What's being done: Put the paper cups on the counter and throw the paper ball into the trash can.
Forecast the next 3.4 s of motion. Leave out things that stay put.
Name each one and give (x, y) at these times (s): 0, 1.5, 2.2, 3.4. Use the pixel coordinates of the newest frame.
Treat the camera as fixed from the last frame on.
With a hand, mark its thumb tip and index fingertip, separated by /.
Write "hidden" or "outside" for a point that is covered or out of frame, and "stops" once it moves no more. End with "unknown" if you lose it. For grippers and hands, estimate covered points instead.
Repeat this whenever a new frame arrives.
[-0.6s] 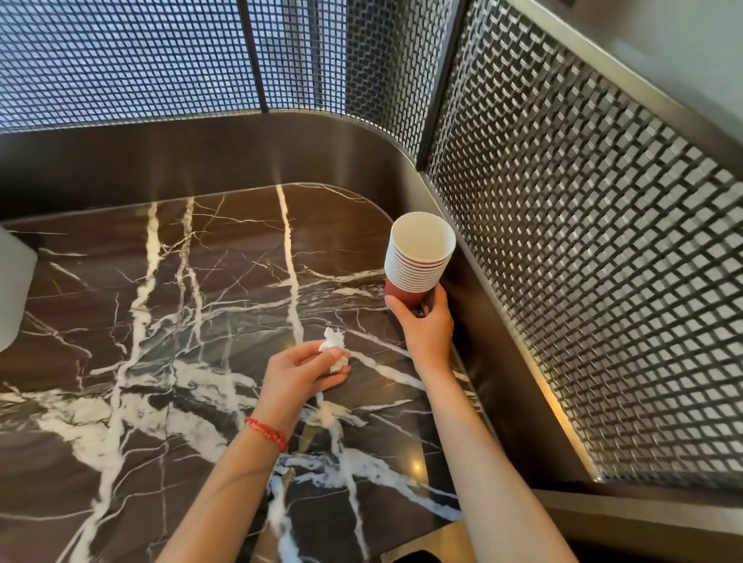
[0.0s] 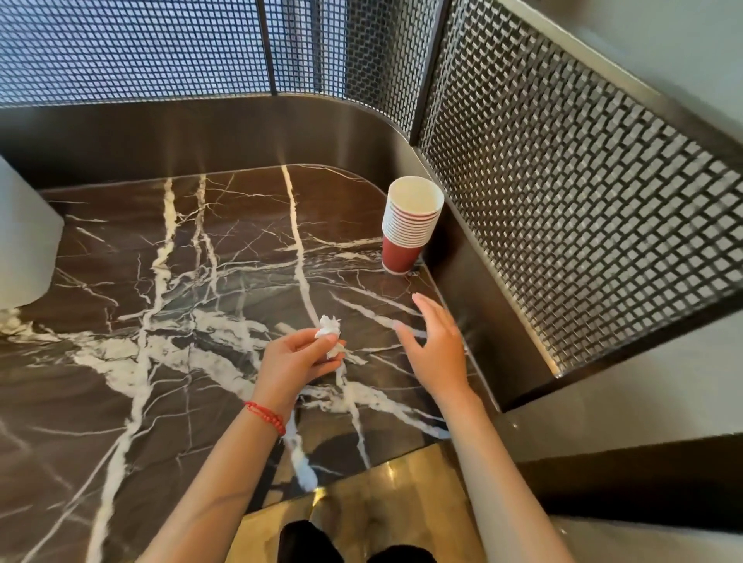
crumpled white paper ball: (330, 335) (342, 511) (340, 483) hidden
left hand: (334, 334)/(338, 332) (348, 510)/(349, 507) (343, 481)/(347, 482) (341, 490)/(335, 477)
right hand: (395, 319)/(413, 291) (389, 507)/(390, 467) (381, 479)/(378, 445) (386, 501)/(382, 460)

